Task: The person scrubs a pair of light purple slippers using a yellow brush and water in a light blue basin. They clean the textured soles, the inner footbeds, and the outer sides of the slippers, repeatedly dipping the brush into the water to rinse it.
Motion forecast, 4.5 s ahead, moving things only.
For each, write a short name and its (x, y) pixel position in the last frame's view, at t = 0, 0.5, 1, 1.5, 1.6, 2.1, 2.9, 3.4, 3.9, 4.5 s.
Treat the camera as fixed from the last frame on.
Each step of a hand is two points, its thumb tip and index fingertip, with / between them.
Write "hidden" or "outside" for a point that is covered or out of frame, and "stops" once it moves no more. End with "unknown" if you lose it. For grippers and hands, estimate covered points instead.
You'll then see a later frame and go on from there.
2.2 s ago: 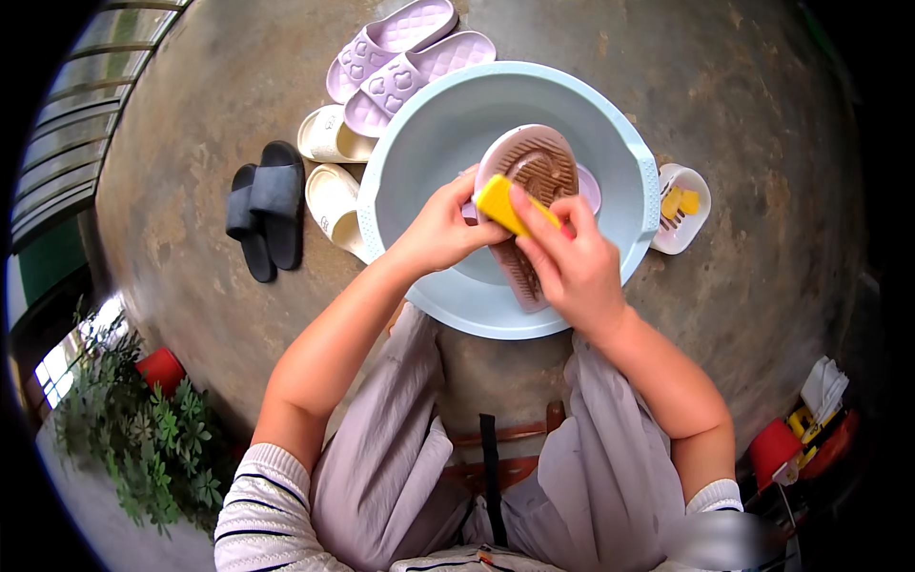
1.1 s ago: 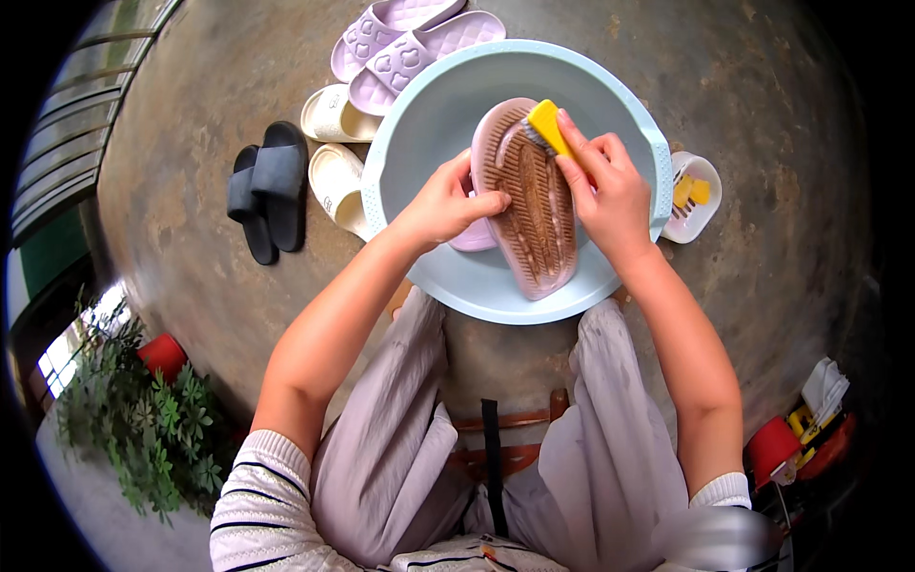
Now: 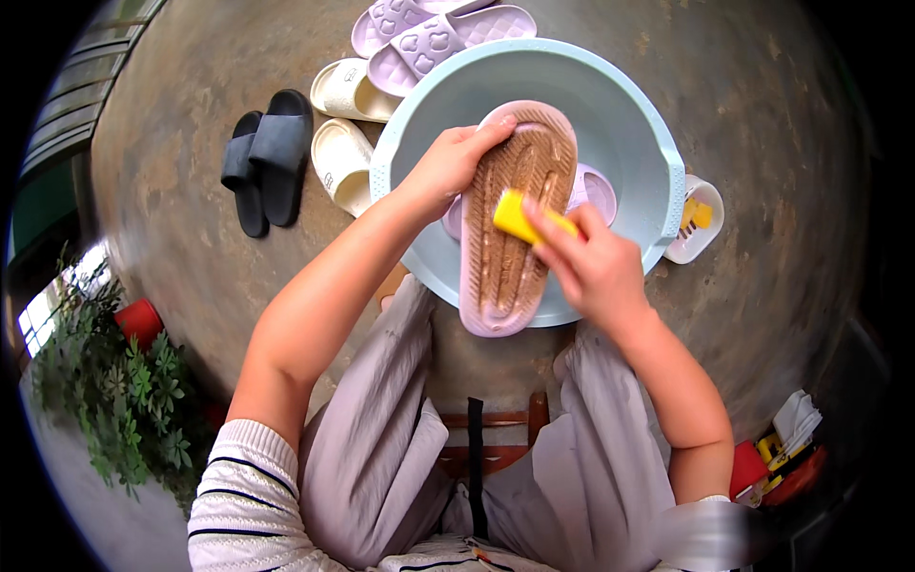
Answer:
yellow scrub brush: (526, 219) (593, 161) (640, 161) (598, 157) (601, 153) (602, 150) (603, 119) (543, 178) (575, 146) (550, 138)
light purple slipper with brown sole: (515, 217) (515, 236) (553, 205) (536, 232) (533, 237) (531, 246) (495, 177) (477, 137) (521, 145) (508, 146)
left hand: (510, 118)/(526, 146) (508, 121)/(527, 144) (530, 140)/(527, 122) (545, 221)/(538, 163) (546, 241)/(542, 167) (536, 254)/(541, 190) (496, 145)/(493, 120) (466, 122)/(467, 84) (517, 175)/(533, 99) (515, 152)/(507, 99)
right hand: (544, 246)/(526, 203) (575, 202)/(599, 137) (587, 182)/(623, 138) (594, 193)/(595, 144) (592, 192)/(590, 146) (611, 182)/(603, 136) (589, 137)/(621, 94) (542, 209)/(553, 171) (578, 182)/(592, 137) (575, 171)/(568, 121)

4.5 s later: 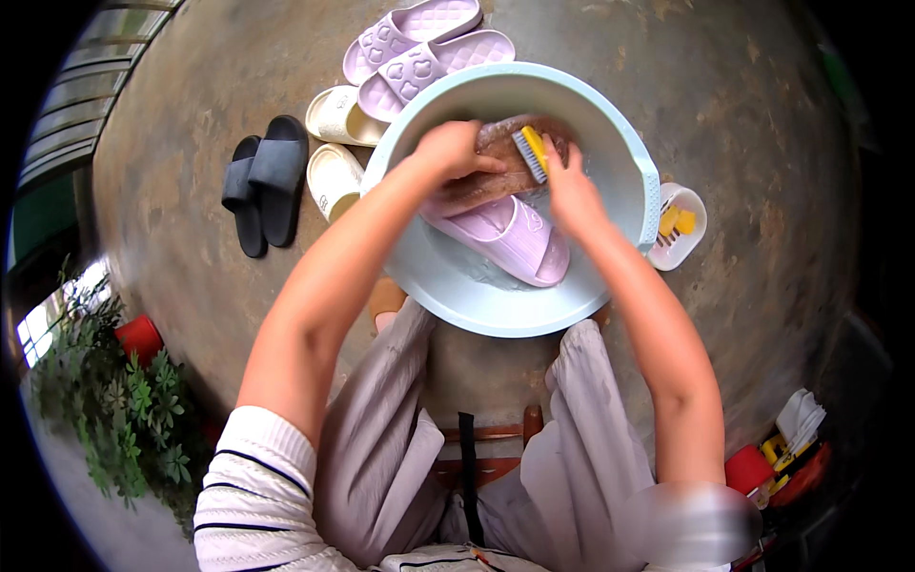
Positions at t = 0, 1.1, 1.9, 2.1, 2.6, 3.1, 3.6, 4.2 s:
yellow scrub brush: (535, 154) (551, 182) (598, 189) (688, 193) (660, 234) (634, 274) (639, 267) (547, 203)
light purple slipper with brown sole: (495, 164) (515, 194) (517, 181) (526, 181) (531, 194) (534, 203) (533, 203) (547, 214)
left hand: (501, 170)/(493, 119) (500, 191)/(498, 155) (492, 171)/(496, 131) (495, 172)/(496, 133) (506, 178)/(508, 143) (512, 190)/(511, 153) (509, 189)/(509, 154) (540, 240)/(524, 168)
right hand: (560, 185)/(552, 138) (567, 220)/(556, 182) (605, 216)/(602, 177) (679, 222)/(699, 185) (664, 257)/(668, 236) (637, 295)/(641, 270) (640, 288)/(645, 266) (568, 241)/(567, 196)

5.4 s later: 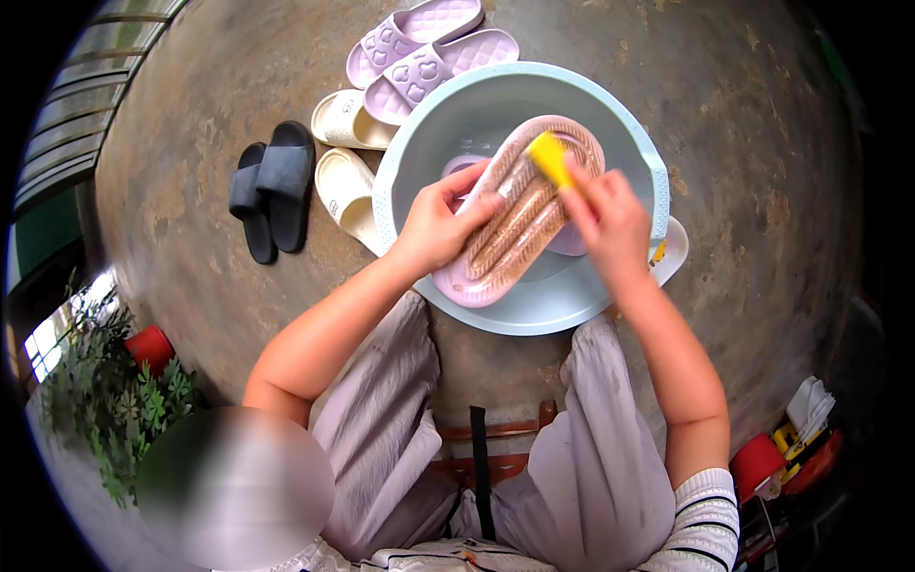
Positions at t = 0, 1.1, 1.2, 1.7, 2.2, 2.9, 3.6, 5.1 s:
yellow scrub brush: (555, 163) (522, 212) (493, 256) (526, 194) (498, 217) (553, 151) (495, 221) (556, 147)
light purple slipper with brown sole: (518, 209) (509, 184) (505, 185) (487, 186) (515, 177) (518, 181) (519, 167) (506, 173)
left hand: (499, 201)/(496, 164) (471, 160)/(477, 150) (466, 160)/(476, 154) (494, 236)/(447, 168) (486, 242)/(464, 164) (499, 217)/(485, 164) (492, 236)/(466, 161) (497, 236)/(496, 160)
right hand: (562, 196)/(565, 158) (533, 259)/(523, 219) (526, 263)/(513, 229) (540, 216)/(538, 184) (516, 245)/(512, 202) (559, 172)/(564, 137) (509, 247)/(506, 216) (554, 172)/(557, 147)

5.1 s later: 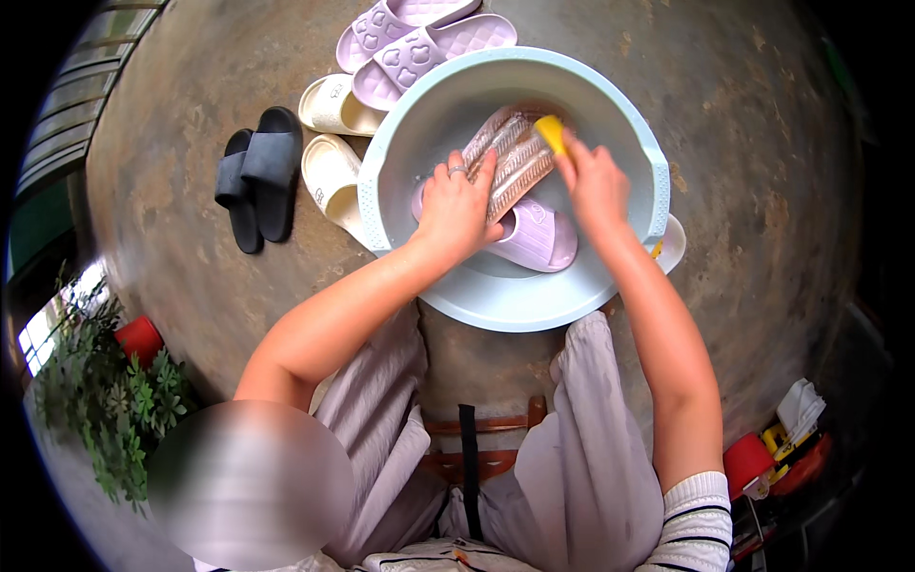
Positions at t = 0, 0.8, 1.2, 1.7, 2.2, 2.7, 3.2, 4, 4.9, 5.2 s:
yellow scrub brush: (553, 137) (553, 162) (533, 182) (548, 137) (515, 176) (573, 128) (535, 159) (550, 174) (578, 155) (581, 147)
light purple slipper with brown sole: (500, 163) (508, 163) (507, 163) (503, 168) (503, 166) (510, 172) (490, 183) (491, 229) (516, 183) (510, 178)
left hand: (489, 228)/(490, 149) (491, 224)/(489, 150) (490, 222)/(485, 152) (494, 224)/(488, 155) (490, 224)/(481, 158) (500, 207)/(498, 164) (469, 207)/(481, 185) (502, 190)/(510, 166) (521, 173)/(521, 147) (506, 168)/(505, 154)
right hand: (550, 163)/(555, 137) (556, 184)/(559, 157) (541, 210)/(542, 181) (552, 155)/(560, 132) (524, 202)/(527, 170) (566, 159)/(576, 127) (549, 181)/(557, 140) (564, 207)/(569, 169) (570, 195)/(588, 140) (588, 170)/(593, 136)

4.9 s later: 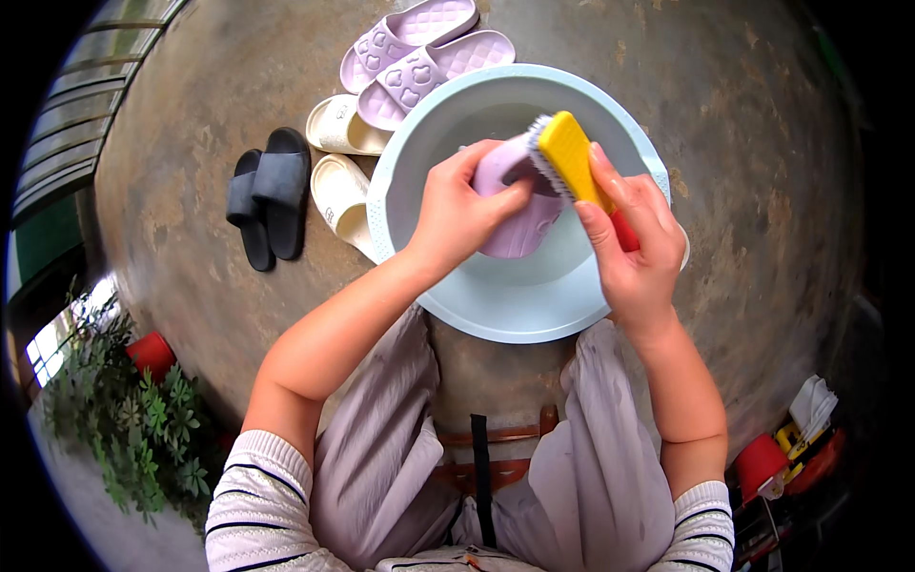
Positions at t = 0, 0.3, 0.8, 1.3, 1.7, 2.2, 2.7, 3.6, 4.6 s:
yellow scrub brush: (575, 169) (579, 160) (572, 177) (575, 193) (578, 208) (559, 204) (529, 157) (568, 212) (540, 199)
light purple slipper with brown sole: (518, 197) (512, 193) (475, 170) (505, 186) (491, 198) (501, 217) (526, 196) (543, 236) (520, 222)
left hand: (522, 188)/(521, 162) (508, 184)/(506, 170) (429, 122)/(438, 114) (471, 177)/(505, 168) (410, 166)/(450, 156) (436, 176)/(471, 179) (495, 194)/(510, 189) (492, 228)/(522, 214) (468, 217)/(495, 199)
right hand: (569, 208)/(584, 154) (586, 182)/(590, 148) (582, 200)/(588, 168) (542, 216)/(550, 204) (593, 244)/(594, 202) (583, 244)/(576, 212) (573, 233)/(572, 206) (607, 245)/(611, 220) (587, 237)/(583, 214)

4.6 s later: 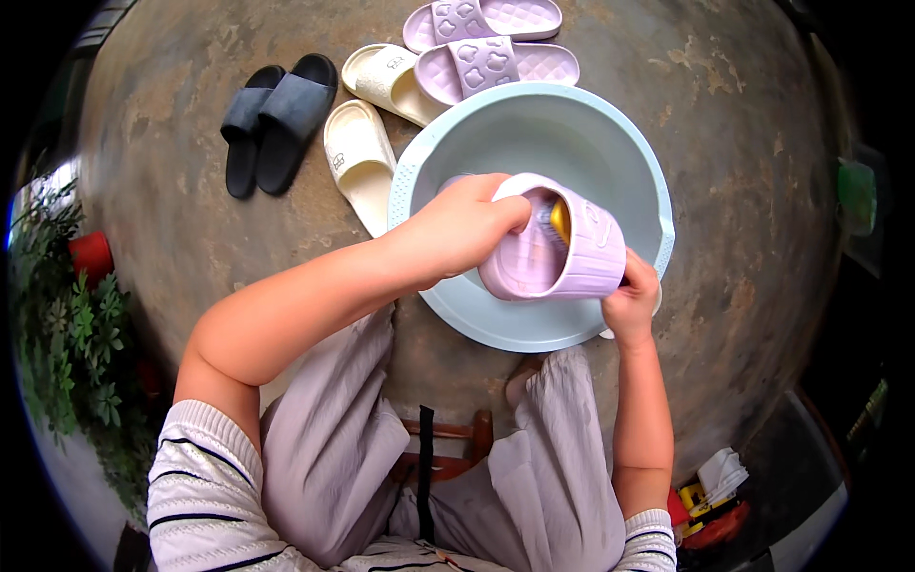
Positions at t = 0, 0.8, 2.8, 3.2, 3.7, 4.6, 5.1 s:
yellow scrub brush: (560, 222) (591, 173) (556, 184) (506, 222) (578, 189) (579, 185) (587, 195)
light purple slipper with brown sole: (555, 240) (541, 183) (516, 192) (523, 193) (521, 193) (499, 182) (512, 194)
left hand: (513, 219)/(533, 210) (499, 166)/(486, 132) (477, 195)/(483, 178) (492, 222)/(497, 203) (498, 207)/(484, 178) (460, 211)/(452, 165) (484, 229)/(468, 180)
right hand: (590, 271)/(595, 249) (566, 216)/(599, 183) (553, 221)/(561, 192) (535, 251)/(536, 220) (567, 225)/(571, 195) (583, 216)/(591, 174) (586, 222)/(590, 198)

